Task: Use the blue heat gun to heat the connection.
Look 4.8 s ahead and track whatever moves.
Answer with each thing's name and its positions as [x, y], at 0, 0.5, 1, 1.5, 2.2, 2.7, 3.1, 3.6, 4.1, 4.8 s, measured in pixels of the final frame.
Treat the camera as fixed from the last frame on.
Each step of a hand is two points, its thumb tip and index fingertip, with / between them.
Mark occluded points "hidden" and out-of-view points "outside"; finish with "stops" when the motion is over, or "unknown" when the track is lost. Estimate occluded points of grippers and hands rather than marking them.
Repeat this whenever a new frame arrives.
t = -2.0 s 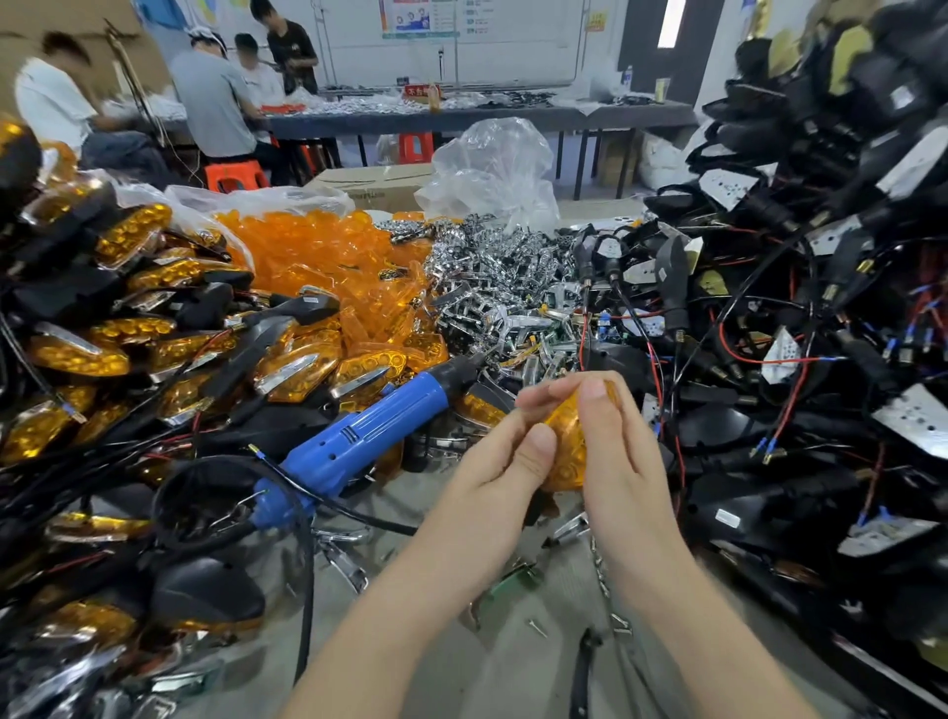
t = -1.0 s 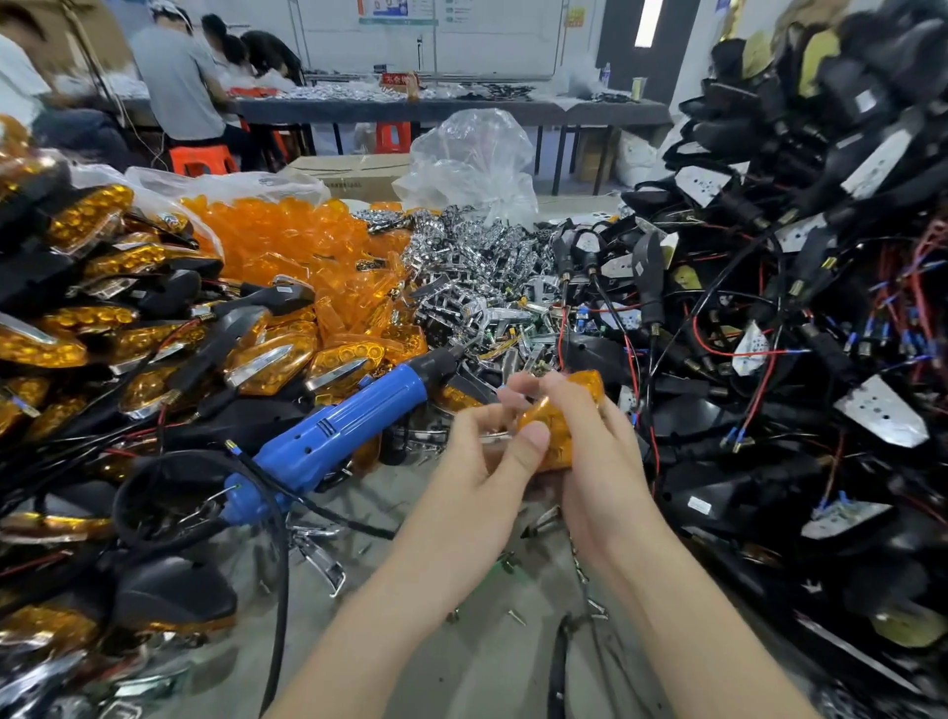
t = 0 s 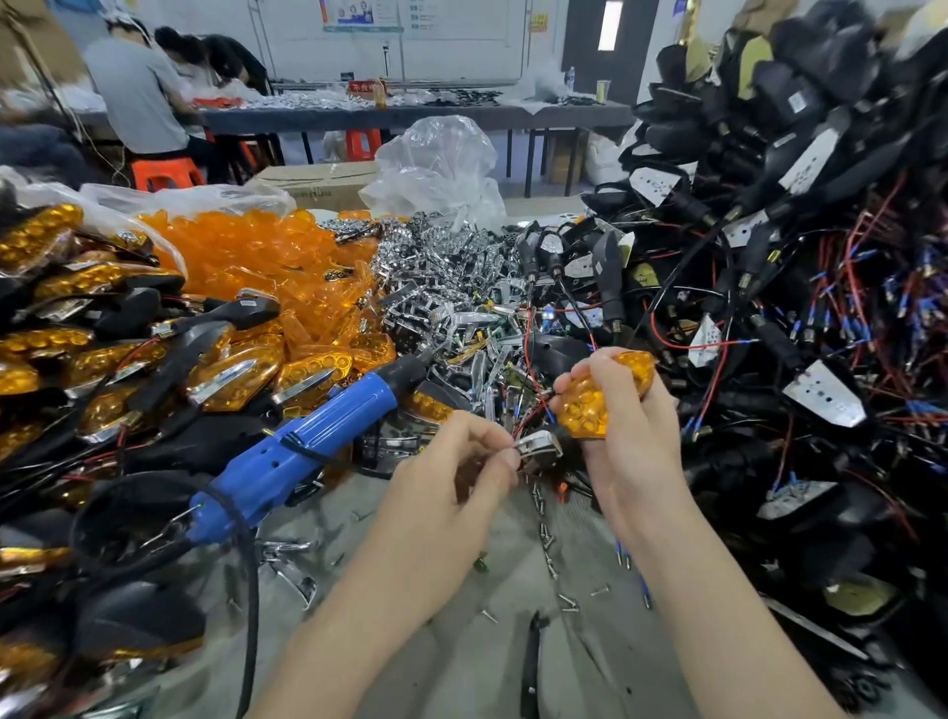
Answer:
amber turn signal light with black housing: [600, 397] [539, 422] [533, 427] [538, 425] [523, 428] stops
chrome trim strip: [535, 449] [473, 403] [470, 410] [469, 382] [497, 415] [499, 414] [499, 403] [500, 401] [499, 407] [489, 419]
left hand: [512, 456]/[515, 456] [460, 419]/[454, 425] [484, 419]/[483, 400] [463, 406]/[480, 382] [504, 440]/[509, 382] [509, 447]/[514, 381] [504, 437]/[515, 386] [492, 426]/[500, 389] stops
right hand: [582, 358]/[584, 366] [507, 383]/[513, 389] [492, 403]/[509, 401] [530, 356]/[517, 388] [538, 369]/[504, 393] [535, 362]/[503, 391] [535, 368]/[499, 392] [532, 365]/[495, 390] [531, 371]/[501, 395] [489, 396]/[499, 397]

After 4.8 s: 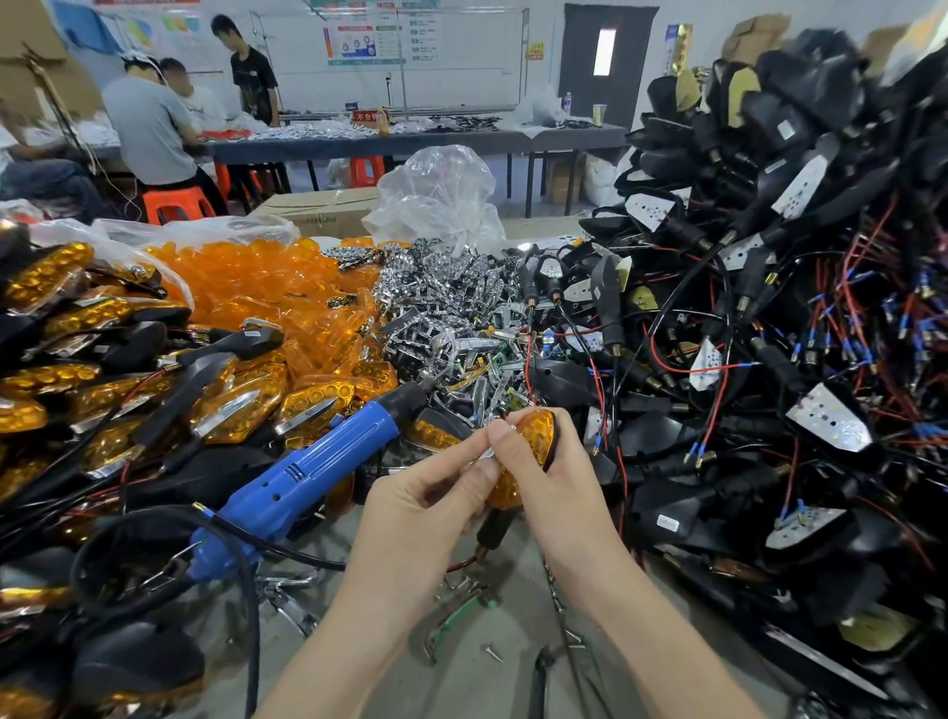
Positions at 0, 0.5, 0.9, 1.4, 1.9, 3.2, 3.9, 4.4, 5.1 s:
amber turn signal light with black housing: [523, 457] [527, 452] [527, 446] [544, 452] [537, 453] [524, 461] [493, 441] [582, 432] [571, 433]
chrome trim strip: [489, 454] [494, 454] [493, 457] [521, 455] [516, 469] [511, 484] hidden hidden hidden
left hand: [498, 463]/[503, 420] [500, 468]/[509, 427] [505, 463]/[521, 425] [519, 479]/[518, 458] [498, 464]/[516, 473] [505, 488]/[526, 446] [497, 483]/[487, 421] [477, 528]/[499, 544] [478, 500]/[498, 478]
right hand: [490, 427]/[500, 427] [502, 428]/[505, 426] [515, 427]/[504, 422] [526, 421]/[531, 414] [509, 423]/[518, 415] [504, 446]/[506, 427] [483, 418]/[481, 410] [558, 396]/[578, 397] [541, 400]/[557, 404]

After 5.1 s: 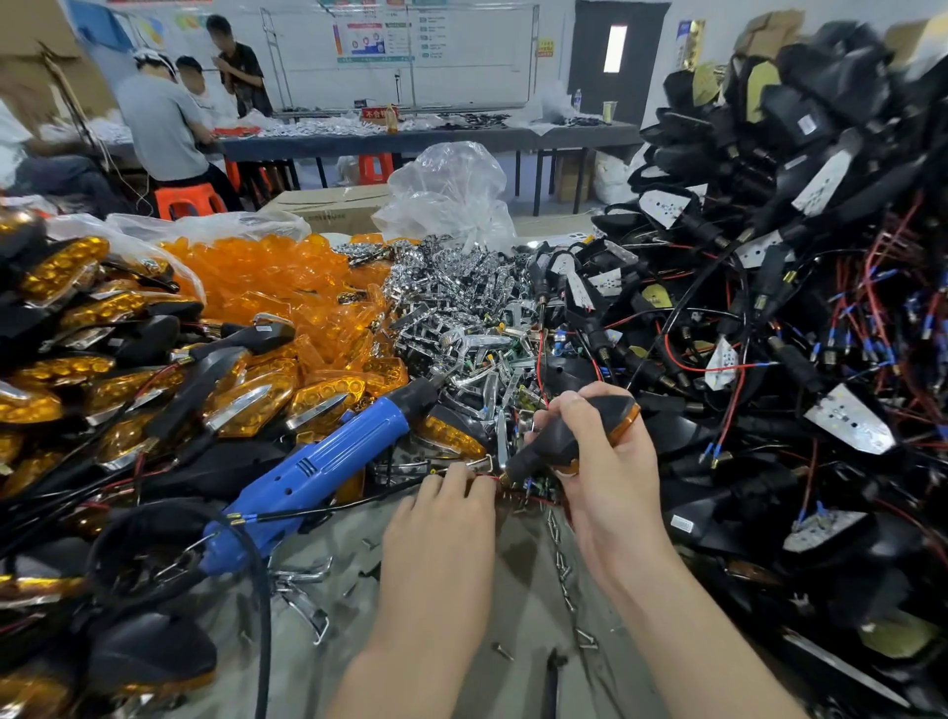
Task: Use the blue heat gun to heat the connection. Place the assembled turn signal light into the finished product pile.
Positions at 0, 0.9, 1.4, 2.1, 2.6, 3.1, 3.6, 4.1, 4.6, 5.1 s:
amber turn signal light with black housing: [584, 431] [574, 433] [573, 435] [513, 466] [510, 468] [534, 464] [513, 477] [520, 469] [511, 462] [499, 468]
blue electric screwdriver (heat gun): [314, 476] [314, 476] [314, 476] [314, 476] [314, 476] [314, 476] [327, 460] [267, 355] [294, 266] [296, 274]
left hand: [489, 498]/[509, 475] [468, 505]/[479, 488] [477, 505]/[479, 500] [482, 453]/[498, 427] [488, 450]/[517, 415] [414, 443]/[418, 397] [336, 421]/[375, 449] [286, 307]/[320, 326] [337, 250]/[322, 233] [349, 260]/[330, 247]
right hand: [554, 398]/[570, 402] [543, 402]/[557, 405] [544, 402]/[556, 405] [513, 419]/[497, 436] [507, 428]/[481, 434] [553, 411]/[533, 429] [523, 409]/[510, 440] [532, 412]/[510, 435] [519, 401]/[495, 427] [508, 411]/[487, 426]

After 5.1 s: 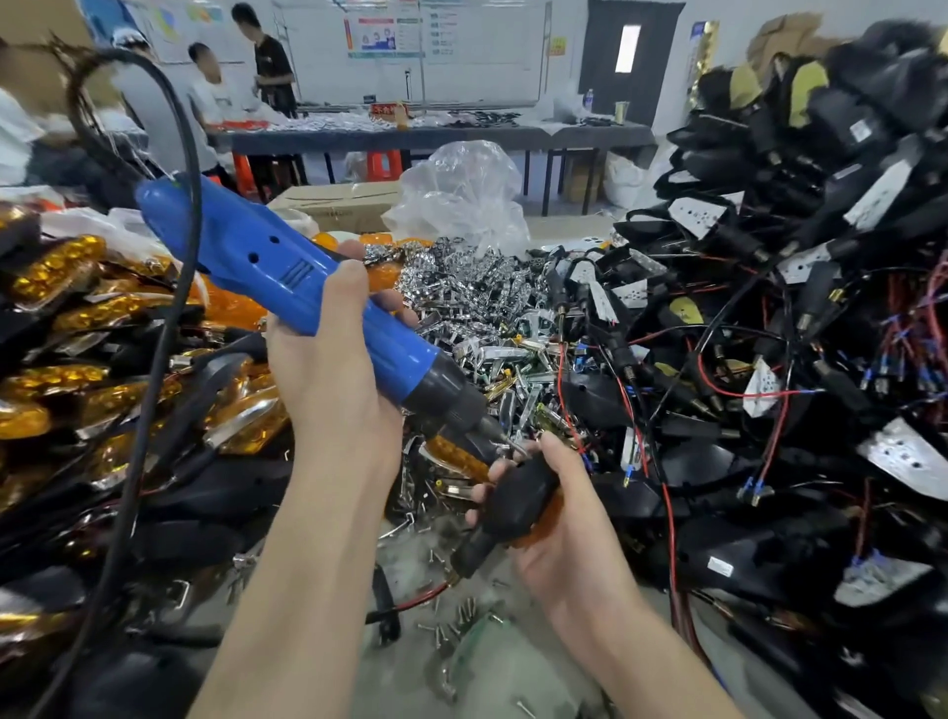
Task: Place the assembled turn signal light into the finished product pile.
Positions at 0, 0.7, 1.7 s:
blue electric screwdriver (heat gun): [307, 289] [324, 298] [330, 304]
left hand: [364, 272]/[343, 256] [383, 287]/[350, 267] [389, 286]/[338, 270]

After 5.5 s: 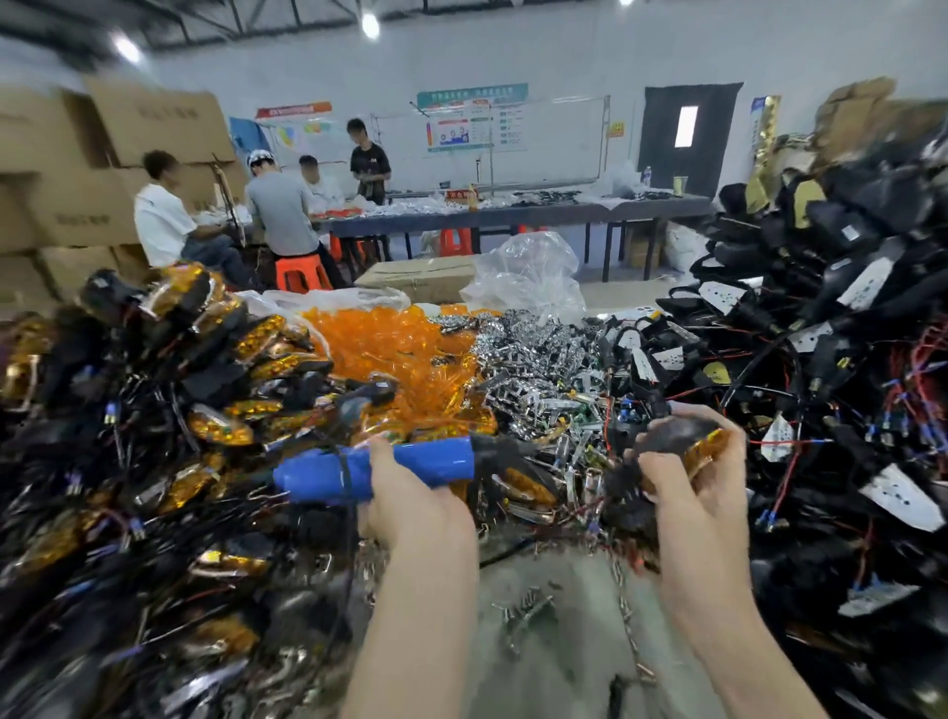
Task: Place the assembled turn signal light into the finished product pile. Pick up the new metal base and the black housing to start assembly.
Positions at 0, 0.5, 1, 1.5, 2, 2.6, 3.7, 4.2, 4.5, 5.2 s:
amber turn signal light with black housing: [677, 451] [408, 311] [403, 143] [69, 266] hidden hidden hidden hidden hidden hidden
blue electric screwdriver (heat gun): [393, 467] [461, 496] [464, 545] stops
black housing with white LED plate: [641, 365] [641, 365] [641, 365] [641, 365] [641, 365] [641, 365] [641, 365] [639, 358] [673, 232] [620, 479]
left hand: [381, 433]/[379, 456] [456, 487]/[468, 479] [267, 310]/[326, 348] [41, 279]/[60, 302] [122, 328]/[91, 332] [547, 422]/[551, 393] [512, 370]/[525, 366] [637, 366]/[626, 397] [635, 242]/[648, 248] [566, 513]/[544, 498]
right hand: [638, 455]/[665, 410] [328, 321]/[362, 236] [430, 88]/[432, 114] [135, 183]/[213, 175] [457, 373]/[468, 341] [615, 423]/[622, 397] [592, 380]/[576, 371] [659, 397]/[661, 368] [679, 310]/[669, 309] [643, 444]/[611, 441]

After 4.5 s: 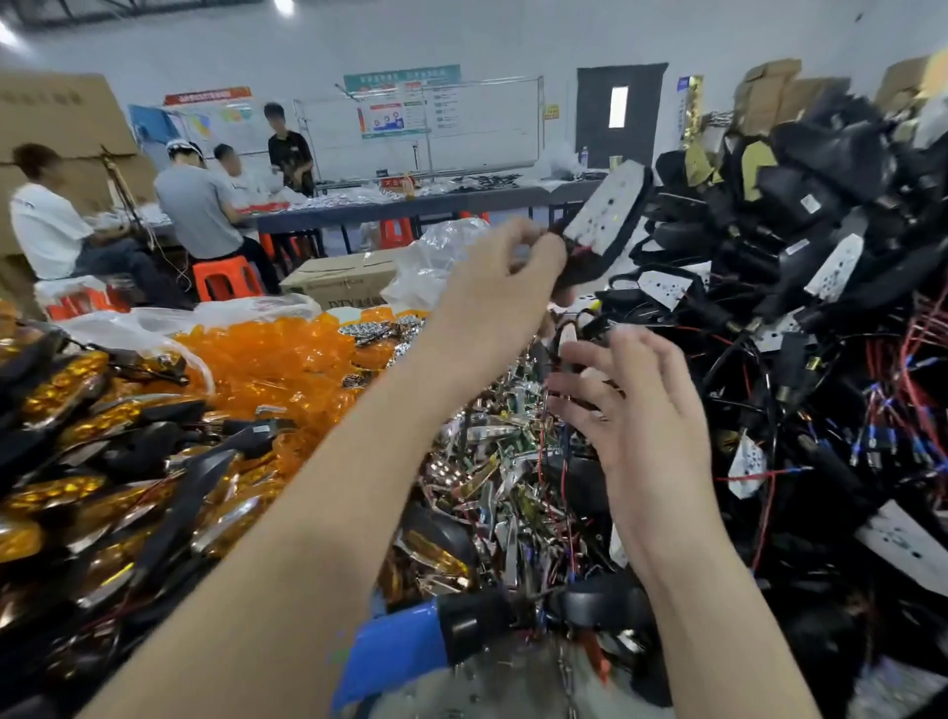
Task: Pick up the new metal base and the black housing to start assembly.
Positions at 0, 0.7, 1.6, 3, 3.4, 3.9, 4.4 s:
black housing with white LED plate: [604, 216] [557, 561] [578, 554] [514, 567] [508, 572] [500, 577] [486, 585]
left hand: [553, 233]/[572, 240] [475, 652]/[457, 596] [400, 642]/[409, 630] [386, 618]/[388, 555] [458, 664]/[473, 584] [456, 652]/[461, 571] [444, 657]/[451, 574]
right hand: [618, 325]/[605, 323] [584, 513]/[544, 503] [589, 512]/[567, 514] [517, 551]/[491, 530] [514, 555]/[486, 525] [501, 566]/[456, 546] [487, 575]/[444, 547]

